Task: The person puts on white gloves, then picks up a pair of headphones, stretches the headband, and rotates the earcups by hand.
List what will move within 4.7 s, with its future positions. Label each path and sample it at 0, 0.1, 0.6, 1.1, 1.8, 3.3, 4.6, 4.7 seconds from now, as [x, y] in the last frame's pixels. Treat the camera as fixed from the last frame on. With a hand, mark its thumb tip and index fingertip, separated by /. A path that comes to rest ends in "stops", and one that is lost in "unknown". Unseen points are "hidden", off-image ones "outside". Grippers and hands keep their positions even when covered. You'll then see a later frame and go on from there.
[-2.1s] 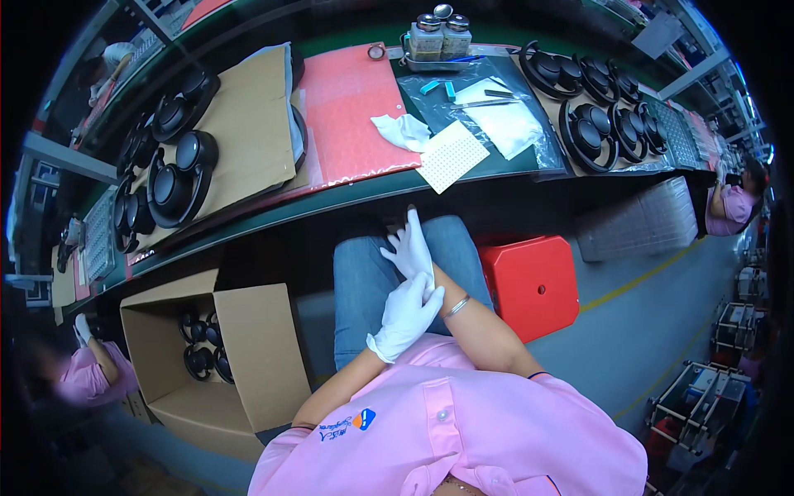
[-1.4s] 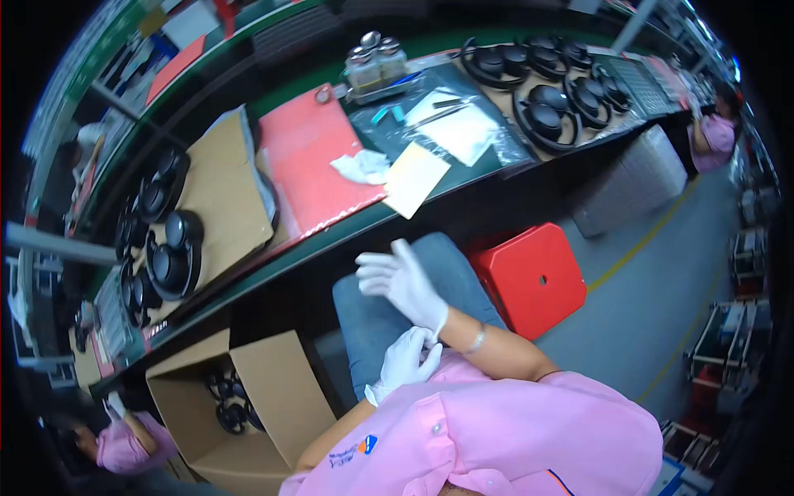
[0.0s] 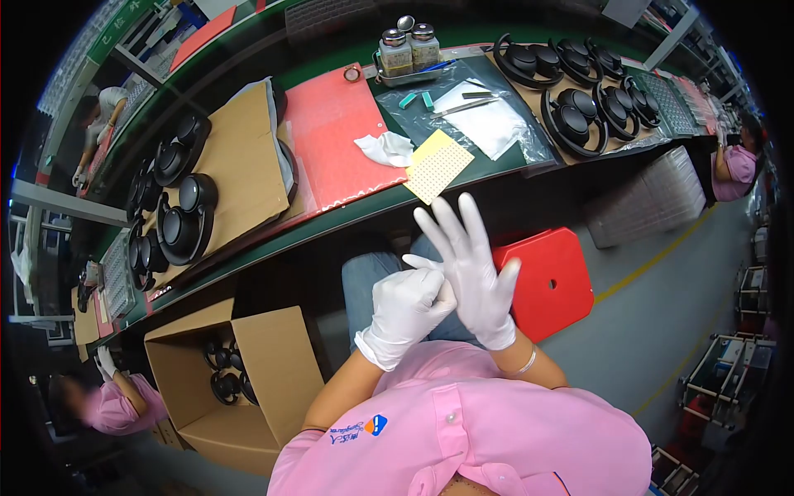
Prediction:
left hand: [443, 283]/[436, 285] [439, 275]/[438, 275] [420, 264]/[421, 263] [428, 252]/[428, 244] [433, 258]/[430, 254] [413, 230]/[410, 224] [401, 239]/[396, 227] [406, 242]/[400, 230]
right hand: [531, 258]/[461, 194] [539, 220]/[472, 177] [522, 211]/[456, 182] [528, 272]/[468, 177] [526, 216]/[468, 168] [435, 326]/[441, 197] [442, 317]/[420, 181] [412, 338]/[407, 193]

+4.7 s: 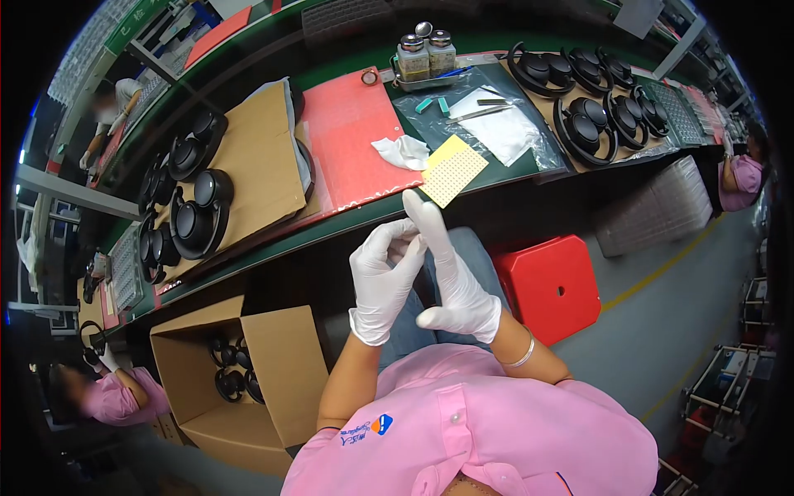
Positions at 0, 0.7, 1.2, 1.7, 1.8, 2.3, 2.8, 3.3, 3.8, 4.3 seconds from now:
left hand: [423, 243]/[418, 231] [406, 241]/[402, 239] [385, 239]/[389, 236] [408, 253]/[415, 250] [419, 264]/[424, 262] [415, 262]/[418, 261] [409, 248]/[408, 246] [411, 264]/[410, 258] [414, 251]/[414, 246] [411, 254]/[416, 252]
right hand: [430, 334]/[428, 194] [447, 278]/[421, 193] [471, 231]/[427, 185] [478, 228]/[391, 230] [482, 234]/[388, 235] [482, 252]/[390, 240] [402, 282]/[405, 208] [401, 293]/[394, 224] [415, 296]/[386, 230] [406, 284]/[395, 221]

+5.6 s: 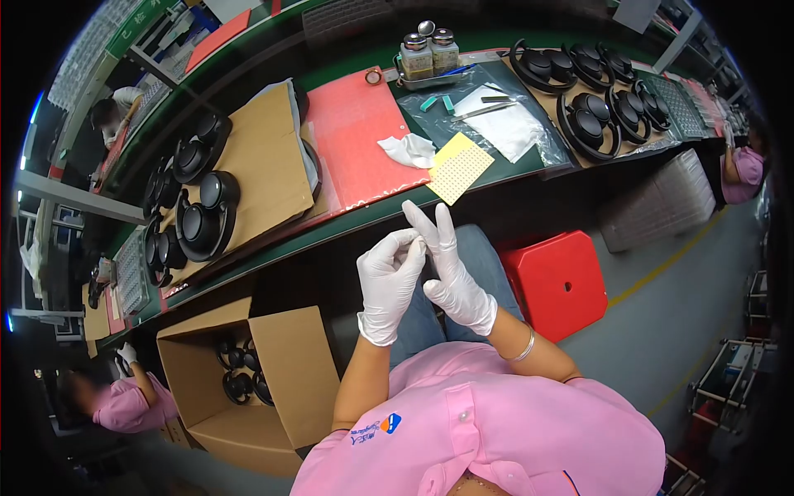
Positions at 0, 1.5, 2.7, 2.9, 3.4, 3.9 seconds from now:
left hand: [422, 243]/[420, 238] [442, 255]/[436, 243] [441, 272]/[440, 272] [403, 247]/[395, 243] [437, 251]/[434, 252] [438, 274]/[433, 275]
right hand: [429, 284]/[442, 196] [527, 195]/[450, 143] [505, 242]/[461, 162] [398, 266]/[389, 202] [426, 265]/[407, 244] [431, 265]/[411, 245]

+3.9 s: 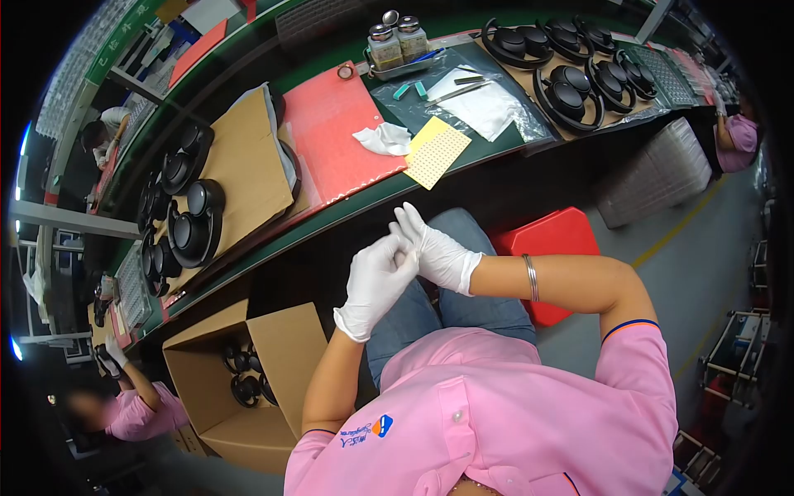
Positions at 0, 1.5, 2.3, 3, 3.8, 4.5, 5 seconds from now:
left hand: [419, 259]/[414, 260] [456, 209]/[453, 202] [439, 188]/[433, 177] [435, 198]/[431, 196] [437, 216]/[431, 206] [416, 222]/[404, 211] [461, 239]/[460, 244]
right hand: [415, 252]/[394, 233] [547, 206]/[455, 103] [557, 205]/[476, 104] [507, 245]/[478, 115] [438, 246]/[431, 118] [401, 218]/[374, 156] [449, 238]/[435, 208]

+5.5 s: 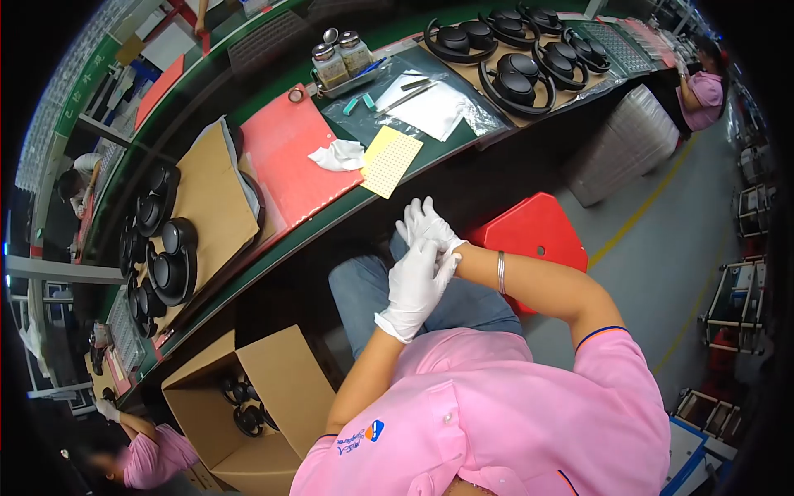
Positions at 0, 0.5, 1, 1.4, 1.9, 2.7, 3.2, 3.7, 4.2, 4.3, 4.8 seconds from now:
left hand: [446, 255]/[441, 250] [460, 241]/[460, 244] [481, 242]/[478, 243] [564, 306]/[572, 295] [530, 255]/[526, 244] [353, 169]/[361, 171] [322, 239]/[365, 220] [243, 228]/[272, 211] [332, 311]/[339, 306] [336, 329]/[341, 325] [348, 320]/[349, 321]
right hand: [414, 242]/[414, 224] [416, 232]/[384, 213] [438, 220]/[419, 227] [498, 149]/[472, 157] [603, 115]/[556, 66] [424, 226]/[440, 210] [324, 335]/[326, 325] [306, 345]/[300, 328] [380, 106]/[381, 104] [447, 39]/[446, 34] [475, 16]/[490, 22]

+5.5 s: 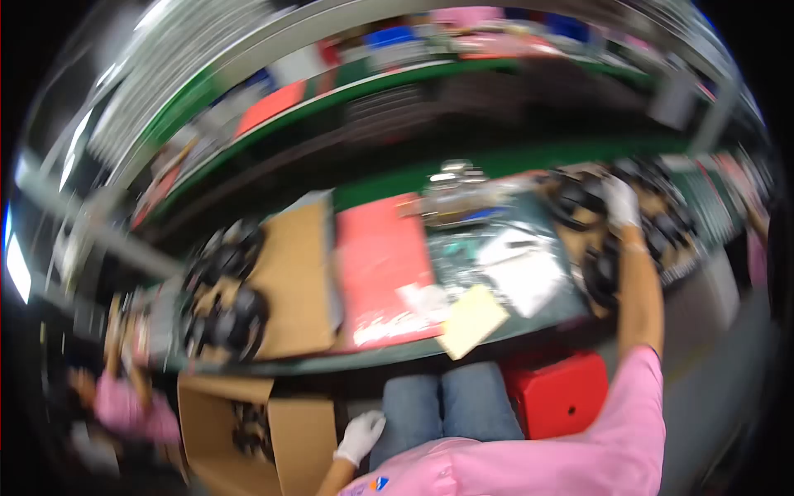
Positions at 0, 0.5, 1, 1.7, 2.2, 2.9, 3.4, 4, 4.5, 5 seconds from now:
black over-ear headphones: [238, 250] [239, 246] [243, 203] [444, 393] [407, 418] [415, 390] [424, 409] [396, 415] [410, 412] [386, 398]
left hand: [385, 421]/[382, 417] [239, 269]/[234, 261] [219, 241]/[211, 223] [433, 431]/[439, 403] [394, 431]/[385, 389] [378, 425]/[363, 399] [357, 436]/[397, 403] [406, 489]/[397, 436] [405, 491]/[408, 444] [292, 474]/[319, 431]
right hand: [607, 183]/[606, 184] [611, 254]/[617, 228] [530, 376]/[534, 350] [469, 436]/[452, 427] [443, 453]/[434, 442] [428, 436]/[431, 406] [465, 419]/[464, 416] [435, 451]/[436, 453] [443, 413]/[436, 413] [422, 430]/[428, 401]

